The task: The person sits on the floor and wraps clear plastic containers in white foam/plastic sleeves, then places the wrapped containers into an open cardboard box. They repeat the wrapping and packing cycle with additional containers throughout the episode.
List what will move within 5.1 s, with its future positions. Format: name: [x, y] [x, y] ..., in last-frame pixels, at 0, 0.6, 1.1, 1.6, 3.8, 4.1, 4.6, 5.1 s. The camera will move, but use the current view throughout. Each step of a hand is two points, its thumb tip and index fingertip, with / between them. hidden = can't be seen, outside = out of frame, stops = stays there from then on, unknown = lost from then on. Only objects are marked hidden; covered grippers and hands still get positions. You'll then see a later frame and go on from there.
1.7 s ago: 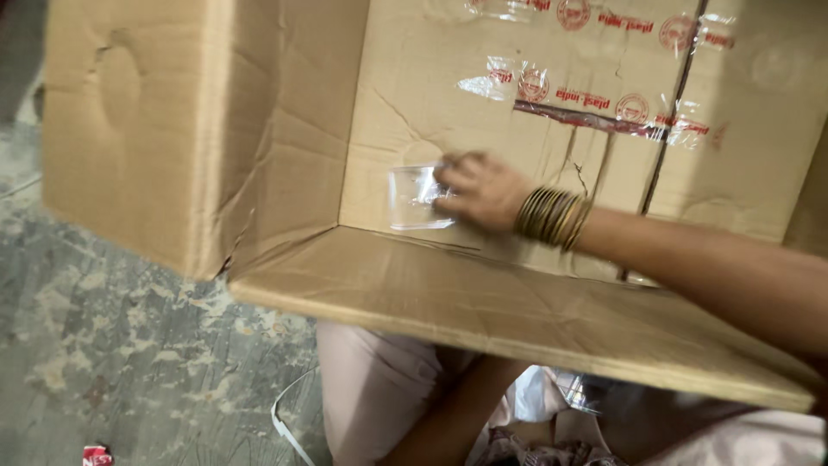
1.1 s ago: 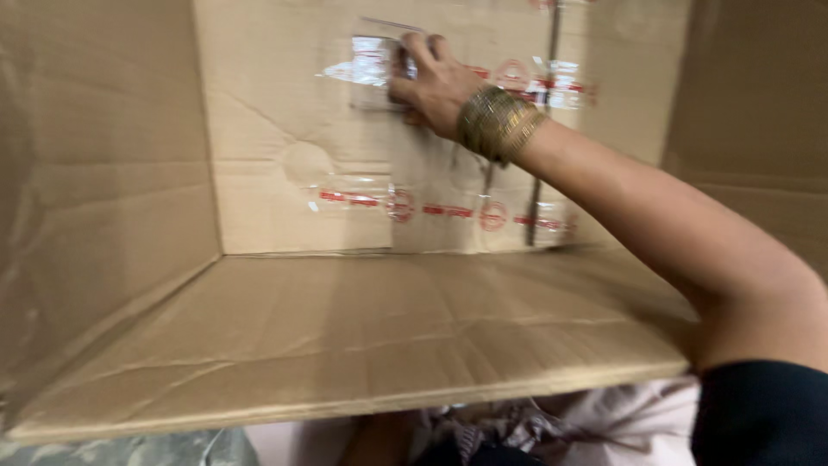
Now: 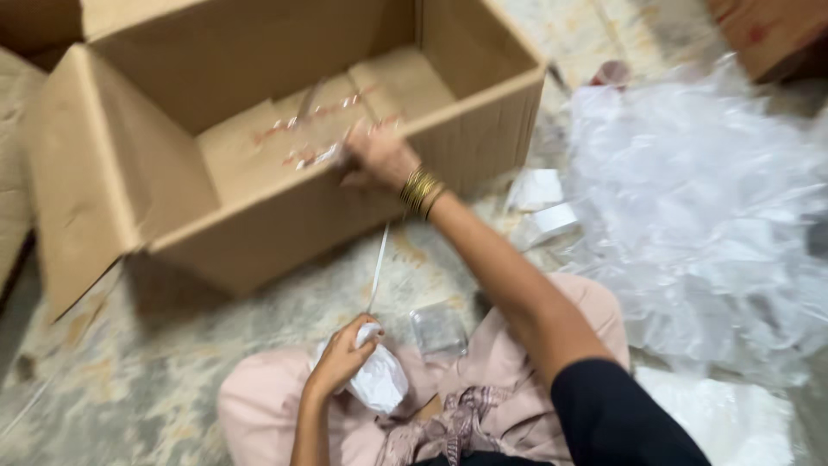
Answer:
open cardboard box: [310, 142] [386, 162] stops
clear square plastic lid: [330, 119] [431, 68] [431, 233] stops
bunch of thin plastic bags: [373, 373] [346, 440] [348, 297] [352, 309] [421, 378] [376, 433] [404, 422] [404, 422]
clear plastic container: [595, 110] [595, 110] [595, 110] [543, 104] [396, 336] [372, 393] [419, 381] [415, 383]
left hand: [380, 345]/[382, 336] [338, 409]/[340, 406] [349, 267]/[340, 262] [361, 277]/[360, 268] [406, 339]/[412, 309] [365, 395]/[387, 355] [397, 373]/[419, 350] [392, 370]/[417, 353]
right hand: [334, 180]/[342, 140] [411, 103]/[429, 92] [447, 208]/[447, 199] [509, 118]/[537, 95] [400, 371]/[409, 327] [413, 406]/[413, 363] [422, 410]/[421, 326] [424, 413]/[416, 332]

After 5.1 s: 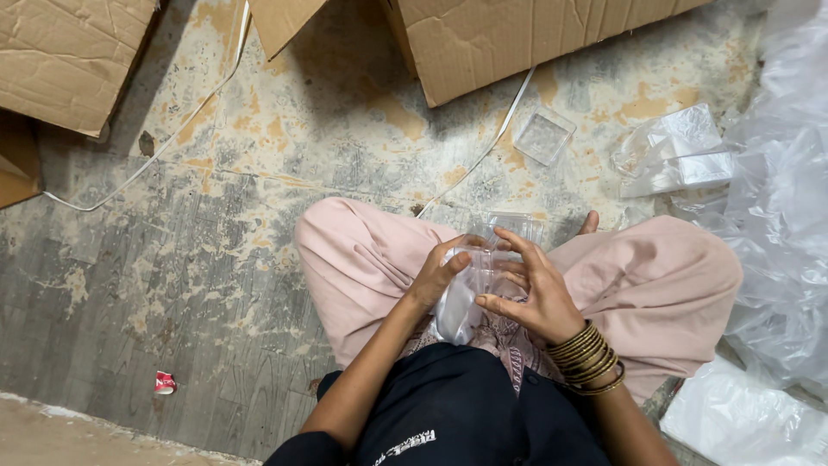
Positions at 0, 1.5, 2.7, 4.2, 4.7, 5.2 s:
clear square plastic lid: [543, 135] [681, 250] hidden hidden hidden hidden
bunch of thin plastic bags: [455, 304] [389, 253] [490, 292] [493, 304] [470, 324] [435, 256]
clear plastic container: [489, 274] hidden [703, 66] stops
clear plastic container: [515, 230] [515, 230] [515, 230] [515, 230] [515, 230] [517, 259]
left hand: [463, 256]/[486, 251] [382, 222]/[399, 217] [508, 254]/[499, 249] [508, 262]/[506, 255] [503, 284]/[501, 283] [492, 256]/[520, 222]
right hand: [481, 304]/[498, 230] [672, 281]/[682, 276] [504, 293]/[534, 247] [535, 272]/[531, 268] [549, 281]/[539, 278] [535, 286]/[558, 245]

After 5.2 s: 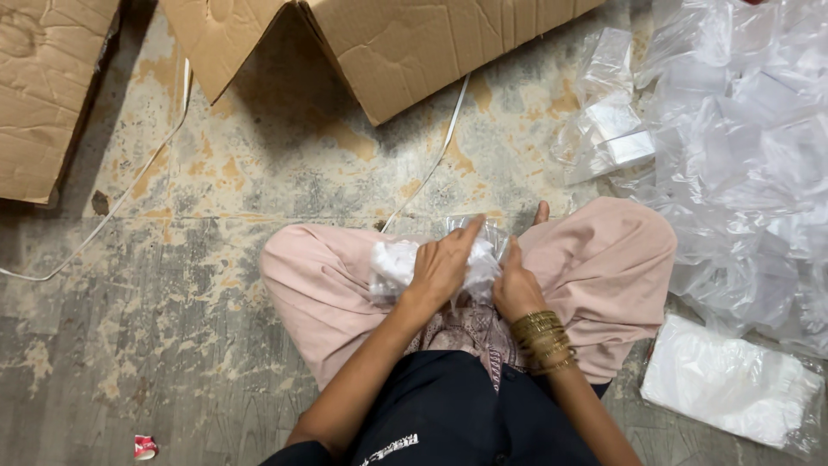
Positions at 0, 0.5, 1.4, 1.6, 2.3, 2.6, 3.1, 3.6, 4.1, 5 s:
bunch of thin plastic bags: [401, 265] [408, 277] [444, 281] [444, 280] [454, 271] [455, 266] [451, 265] [457, 271] [459, 276] [455, 279]
clear plastic container: [479, 255] [462, 251] [490, 252] [714, 148] hidden hidden hidden hidden hidden hidden
left hand: [455, 256]/[475, 220] [445, 240]/[454, 226] [461, 238]/[466, 244] [454, 226]/[452, 247] [449, 228]/[465, 229] [447, 231]/[449, 224] [450, 230]/[450, 226] [454, 237]/[453, 234] [452, 240]/[451, 238] [452, 240]/[450, 240]
right hand: [502, 278]/[516, 237] [486, 255]/[487, 216] [557, 223]/[553, 232] [812, 167]/[796, 175] [469, 241]/[476, 232] [475, 233]/[472, 232] [474, 242]/[472, 238] [476, 240]/[474, 237] [481, 238]/[479, 235] [466, 250]/[466, 245]

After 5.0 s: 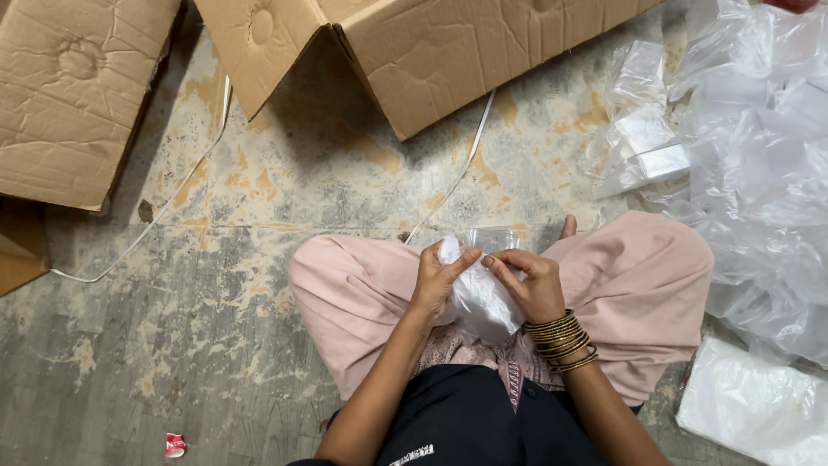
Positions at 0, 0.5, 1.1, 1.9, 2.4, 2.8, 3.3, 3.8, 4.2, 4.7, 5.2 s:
bunch of thin plastic bags: [479, 291] [480, 292] [482, 295] [485, 300] [483, 299] [480, 299] [483, 300] [485, 301] [476, 317] [473, 293] [448, 291]
clear plastic container: [493, 239] [493, 239] [493, 239] [493, 239] [493, 239] [493, 239] [493, 239] [493, 239] [493, 239] [494, 251] [467, 250]
left hand: [476, 252]/[473, 252] [476, 255]/[475, 252] [479, 260]/[475, 255] [480, 264]/[478, 262] [478, 260]/[474, 259] [476, 255]/[474, 259] [475, 257]/[471, 260] [483, 264]/[478, 262] [471, 268]/[476, 272] [482, 251]/[486, 223] [458, 243]/[463, 222]
right hand: [489, 262]/[490, 257] [494, 262]/[494, 254] [503, 258]/[502, 256] [498, 261]/[500, 259] [497, 261]/[498, 258] [490, 266]/[490, 255] [492, 266]/[492, 259] [497, 255]/[499, 254] [520, 257]/[514, 259] [512, 261]/[523, 245] [489, 252]/[490, 220]

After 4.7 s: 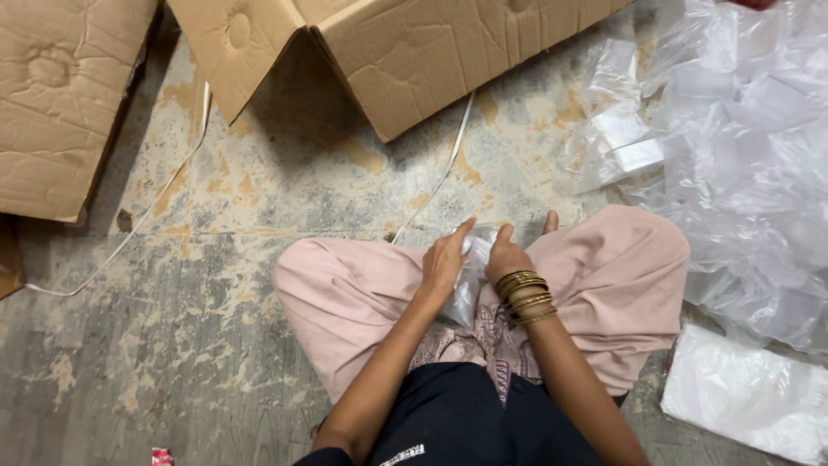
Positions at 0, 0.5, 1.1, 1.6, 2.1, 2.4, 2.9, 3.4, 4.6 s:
bunch of thin plastic bags: [461, 291] [436, 290] [429, 303] [437, 298] [444, 302] [458, 292] [447, 295] [443, 302] [424, 293]
clear plastic container: [480, 249] [453, 248] [448, 258] [445, 256] [453, 255] [453, 253] [453, 258] [455, 270] hidden
left hand: [468, 249]/[471, 221] [444, 242]/[448, 221] [432, 264]/[430, 233] [441, 257]/[432, 231] [442, 266]/[437, 245] [455, 252]/[451, 235] [452, 254]/[450, 242] [452, 261]/[453, 255] [413, 228]/[412, 253]
right hand: [498, 257]/[508, 242] [475, 249]/[474, 218] [474, 258]/[457, 218] [470, 249]/[454, 215] [481, 247]/[463, 217] [488, 246]/[474, 229] [479, 254]/[466, 233] [479, 257]/[464, 243] outside

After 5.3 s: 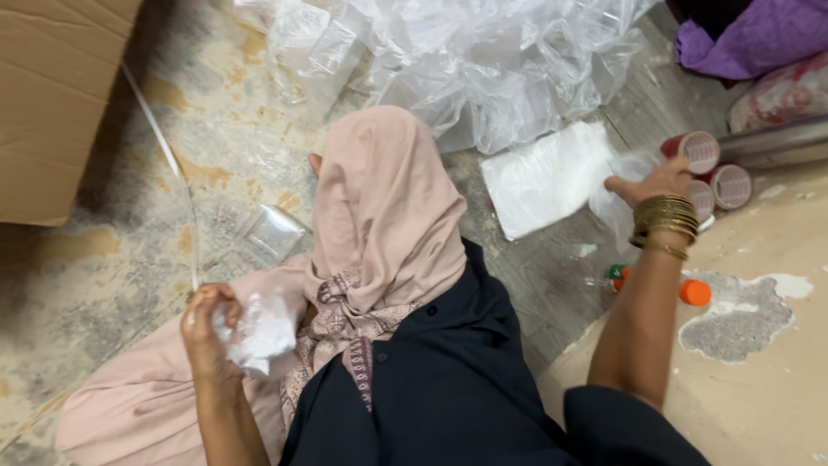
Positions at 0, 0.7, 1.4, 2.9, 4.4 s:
bunch of thin plastic bags: [263, 334] [285, 341] [297, 348] [309, 327] [300, 325]
crumpled translucent plastic bag: [624, 194] [253, 305] [239, 338] [285, 328] [292, 325]
left hand: [215, 289]/[228, 297] [258, 300]/[268, 261] [258, 325]/[290, 264] [297, 290]/[295, 283] [301, 287]/[302, 285]
right hand: [603, 187]/[681, 161] [320, 281]/[305, 221] [312, 300]/[285, 274] [344, 299]/[312, 281] [341, 314]/[312, 278]

